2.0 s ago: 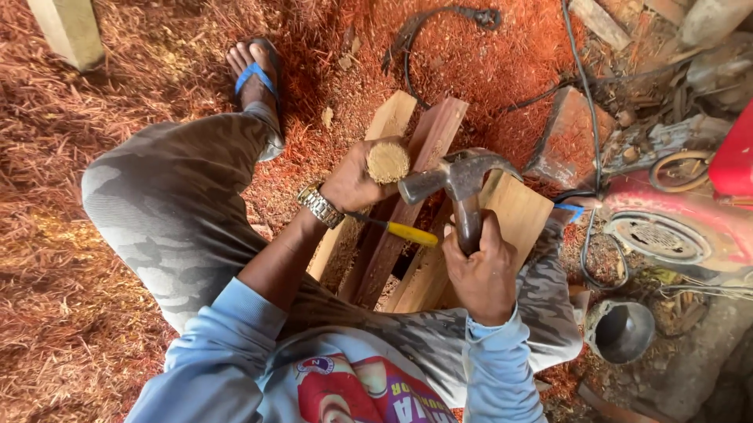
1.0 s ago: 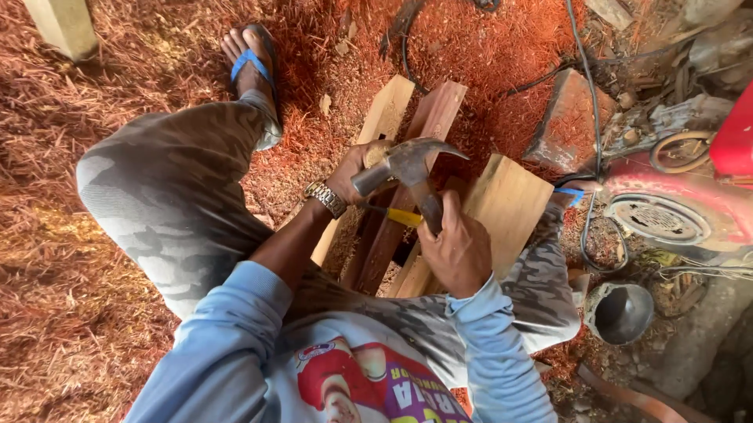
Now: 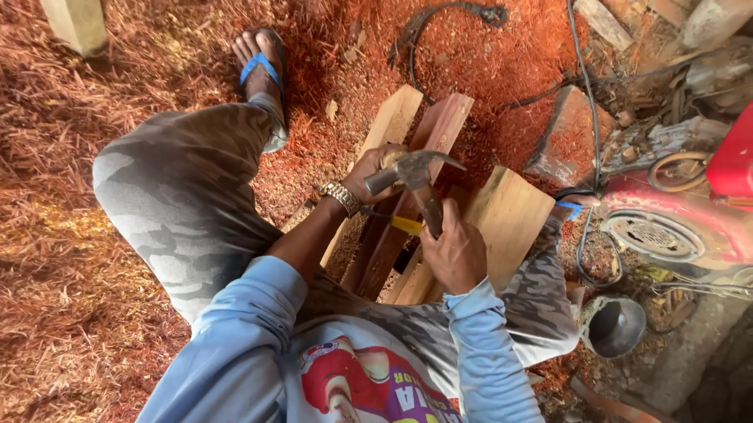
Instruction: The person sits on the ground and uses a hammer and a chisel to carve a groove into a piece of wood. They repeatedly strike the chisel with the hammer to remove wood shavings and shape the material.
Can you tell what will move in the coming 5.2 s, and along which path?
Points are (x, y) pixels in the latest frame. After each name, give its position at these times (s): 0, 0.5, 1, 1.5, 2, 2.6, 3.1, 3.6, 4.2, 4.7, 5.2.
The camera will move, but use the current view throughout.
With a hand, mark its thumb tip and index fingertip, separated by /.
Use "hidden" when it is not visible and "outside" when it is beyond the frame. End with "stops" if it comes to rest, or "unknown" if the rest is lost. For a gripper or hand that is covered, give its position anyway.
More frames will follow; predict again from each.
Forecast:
claw hammer: (425, 194) (459, 181) (453, 177) (426, 170) (434, 172) (434, 173) (468, 185) (427, 191) (437, 196) (437, 196) (431, 203)
wooden-handled chisel: (393, 162) (404, 140) (398, 141) (398, 143) (397, 141) (402, 148) (406, 140) (402, 167) (398, 147) (399, 152) (400, 161)
left hand: (404, 187)/(411, 153) (426, 166)/(424, 125) (396, 124)/(414, 126) (420, 174)/(425, 140) (420, 162)/(423, 130) (414, 162)/(422, 134) (425, 156)/(427, 123) (410, 163)/(415, 141) (410, 175)/(409, 124) (413, 171)/(414, 127) (405, 173)/(407, 143)
right hand: (427, 222)/(440, 218) (445, 211)/(465, 211) (438, 207)/(460, 208) (432, 201)/(445, 194) (439, 203)/(452, 193) (430, 206)/(449, 192) (445, 210)/(461, 200) (428, 212)/(443, 211) (424, 221)/(445, 225) (426, 215)/(451, 209) (419, 224)/(439, 231)

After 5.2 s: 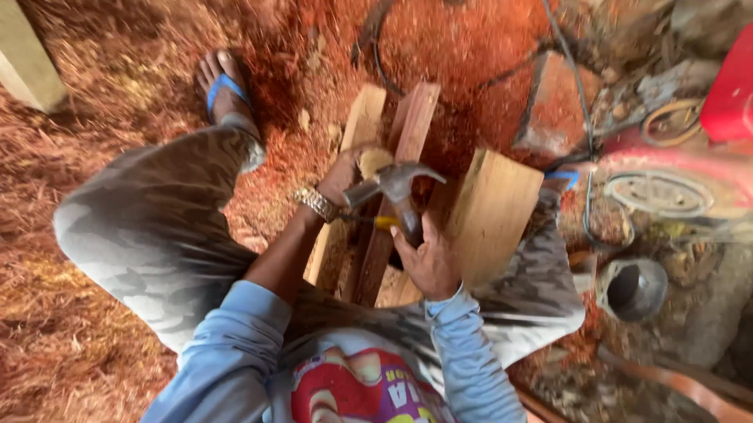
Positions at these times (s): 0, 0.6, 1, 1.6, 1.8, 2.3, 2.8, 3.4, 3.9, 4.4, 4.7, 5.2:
claw hammer: (404, 204) (406, 199) (403, 194) (397, 186) (391, 187) (406, 184) (405, 187) (390, 194) (400, 196) (419, 196) (414, 202) (397, 207)
wooden-handled chisel: (374, 165) (366, 162) (363, 161) (354, 160) (361, 167) (364, 160) (364, 167) (359, 173) (370, 172) (373, 163) (368, 177) (361, 194)
left hand: (380, 176)/(378, 146) (382, 181)/(380, 145) (373, 183)/(377, 152) (365, 170)/(368, 151) (368, 195)/(372, 158) (384, 183)/(382, 153) (371, 167)/(379, 151) (365, 186)/(374, 159) (380, 196)/(384, 167) (369, 161)/(382, 138) (365, 195)/(376, 157) (372, 200)/(373, 175)
right hand: (395, 228)/(417, 231) (396, 225)/(418, 229) (394, 219)/(415, 221) (389, 219)/(413, 223) (388, 214)/(406, 212) (394, 214)/(417, 216) (396, 216)/(417, 221) (400, 219)/(410, 213) (402, 228)/(414, 216) (409, 222)/(426, 220) (406, 227)/(424, 230) (397, 232)/(410, 230)

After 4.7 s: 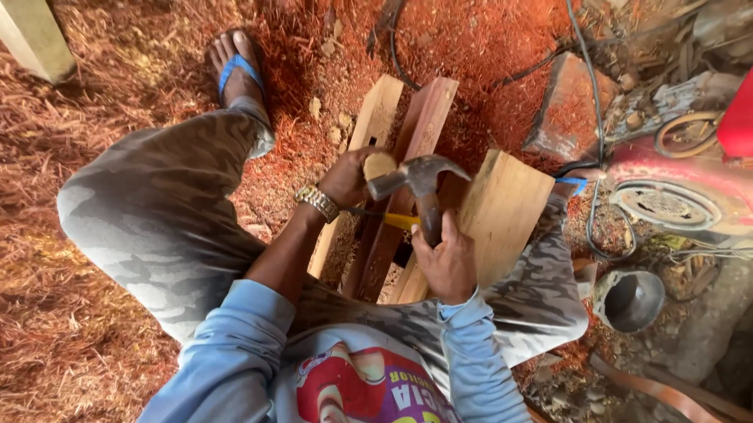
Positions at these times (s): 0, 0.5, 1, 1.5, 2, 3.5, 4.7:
claw hammer: (427, 199) (408, 203) (457, 208) (505, 250) (568, 307) (572, 340) (573, 313)
wooden-handled chisel: (379, 168) (371, 185) (382, 162) (385, 173) (386, 162) (386, 162) (387, 149)
left hand: (375, 186)/(389, 148) (382, 192)/(385, 166) (385, 158)/(401, 150) (381, 186)/(399, 160) (349, 148)/(344, 103) (345, 125)/(347, 111) (387, 184)/(406, 130)
right hand: (417, 224)/(434, 228) (407, 228)/(420, 227) (440, 231)/(454, 233) (471, 262)/(483, 256) (534, 308)/(547, 308) (545, 330)/(555, 336) (540, 312)/(549, 317)

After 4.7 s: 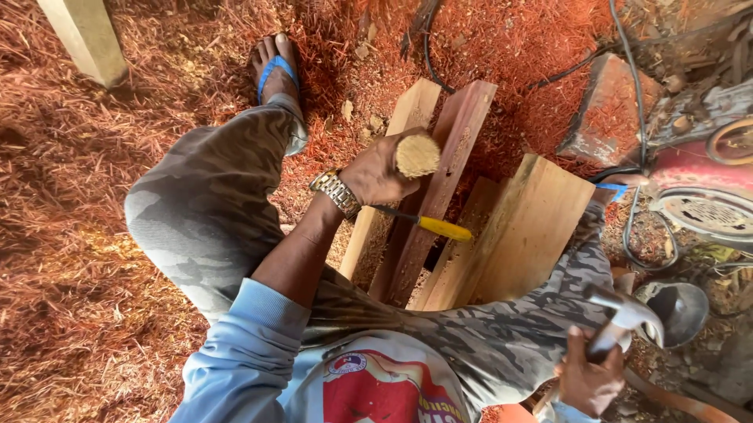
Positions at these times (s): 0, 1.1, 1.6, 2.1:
claw hammer: (612, 333) (489, 252) (461, 251) (436, 232)
wooden-handled chisel: (414, 157) (390, 190) (384, 196) (377, 193)
left hand: (414, 192)/(435, 138) (420, 209)/(424, 191) (406, 233)/(410, 182) (402, 223)/(399, 180)
right hand: (574, 329)/(584, 335) (482, 275)/(513, 259) (467, 283)/(492, 256) (455, 271)/(476, 250)

